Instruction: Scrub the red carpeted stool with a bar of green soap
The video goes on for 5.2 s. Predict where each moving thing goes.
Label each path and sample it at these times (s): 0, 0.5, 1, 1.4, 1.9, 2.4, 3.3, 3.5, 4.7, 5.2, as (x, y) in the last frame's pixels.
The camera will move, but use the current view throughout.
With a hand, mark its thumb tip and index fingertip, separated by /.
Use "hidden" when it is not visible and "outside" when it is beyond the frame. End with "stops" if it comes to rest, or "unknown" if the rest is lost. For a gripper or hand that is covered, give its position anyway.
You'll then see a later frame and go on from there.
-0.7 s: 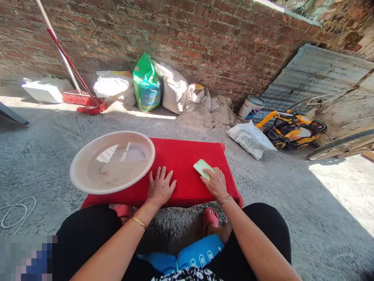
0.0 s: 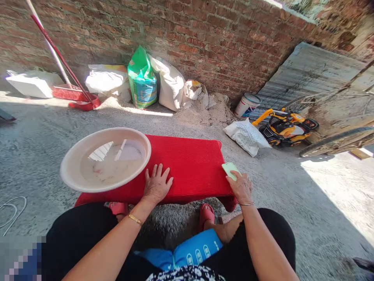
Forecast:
light green soap-shaped scrub block: (231, 171) (190, 165) (227, 164) (194, 163) (205, 161) (229, 162) (224, 160) (198, 159) (187, 152) (210, 150)
right hand: (227, 177)/(230, 173) (188, 173)/(190, 166) (223, 168)/(227, 166) (193, 170)/(194, 164) (202, 166)/(205, 162) (223, 165)/(228, 163) (219, 162)/(223, 161) (195, 163)/(198, 160) (186, 157)/(189, 152) (206, 154)/(210, 152)

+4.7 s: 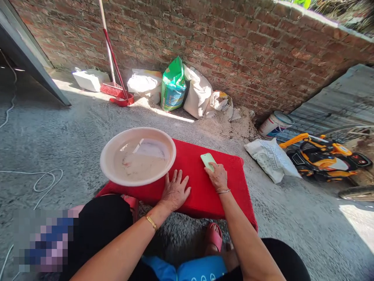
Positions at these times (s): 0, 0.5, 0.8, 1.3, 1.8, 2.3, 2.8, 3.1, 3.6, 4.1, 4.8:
light green soap-shaped scrub block: (209, 162) (233, 166) (193, 155) (243, 165) (192, 147) (248, 163) (193, 142) (235, 154) (196, 150) (233, 162) (194, 154)
right hand: (207, 168)/(210, 163) (229, 169)/(233, 168) (191, 162)/(194, 157) (239, 169)/(244, 168) (189, 153)/(193, 149) (242, 164)/(248, 164) (189, 148)/(193, 145) (231, 157)/(235, 157) (192, 155)/(196, 151) (229, 165)/(232, 163) (192, 161)/(195, 156)

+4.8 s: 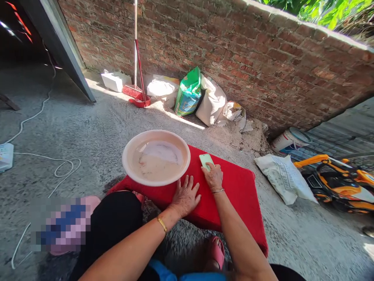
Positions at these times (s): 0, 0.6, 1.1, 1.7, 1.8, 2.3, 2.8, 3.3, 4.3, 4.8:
light green soap-shaped scrub block: (206, 162) (229, 169) (237, 175) (246, 181) (241, 181) (249, 177) (241, 175) (268, 197) (273, 204) (241, 192)
right hand: (204, 168)/(207, 164) (224, 173)/(229, 171) unknown

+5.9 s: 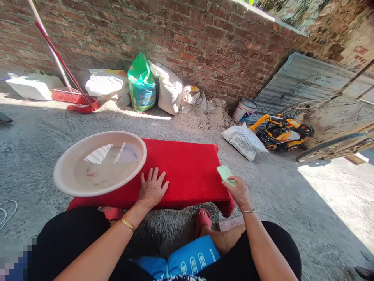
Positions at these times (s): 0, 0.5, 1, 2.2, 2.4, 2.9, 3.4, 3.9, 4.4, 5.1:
light green soap-shaped scrub block: (226, 176) (209, 162) (150, 139) (207, 144) (224, 149) (162, 145) (215, 151) (165, 140) (203, 145) (184, 149)
right hand: (225, 181)/(227, 180) (206, 165)/(210, 166) (148, 144)/(152, 140) (204, 148)/(207, 146) (218, 153)/(223, 152) (161, 151)/(165, 146) (209, 153)/(213, 151) (163, 147)/(168, 143) (199, 149)/(203, 147) (182, 155)/(185, 150)

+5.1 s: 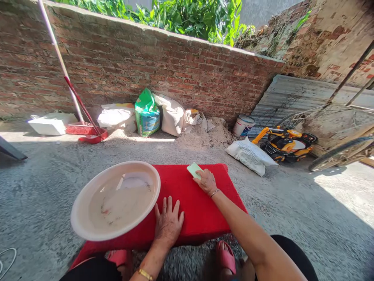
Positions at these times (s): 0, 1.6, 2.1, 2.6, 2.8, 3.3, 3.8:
light green soap-shaped scrub block: (195, 171) (238, 174) (242, 176) (246, 177) (247, 183) (241, 183) (242, 187)
left hand: (180, 211)/(178, 201) (181, 212)/(179, 202) (182, 213)/(179, 203) (182, 212)/(179, 202) (182, 212)/(179, 201) (183, 200)/(176, 185) (194, 218)/(195, 203)
right hand: (195, 178)/(197, 172) (238, 179)/(240, 180) unknown

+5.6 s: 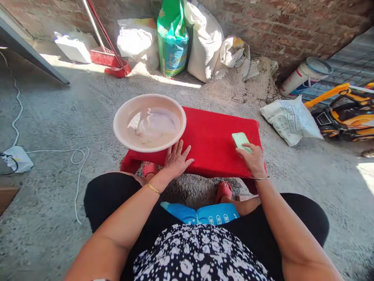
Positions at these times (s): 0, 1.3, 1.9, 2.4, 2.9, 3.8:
light green soap-shaped scrub block: (241, 142) (246, 140) (200, 146) (202, 148) (208, 119) (222, 111)
left hand: (193, 159)/(190, 146) (189, 167)/(191, 155) (199, 143)/(199, 143) (203, 147)/(200, 145) (194, 156)/(193, 146) (194, 159)/(192, 148)
right hand: (238, 146)/(242, 145) (238, 144)/(246, 143) (196, 156)/(200, 150) (196, 158)/(205, 144) (201, 123)/(207, 118) (216, 116)/(221, 112)

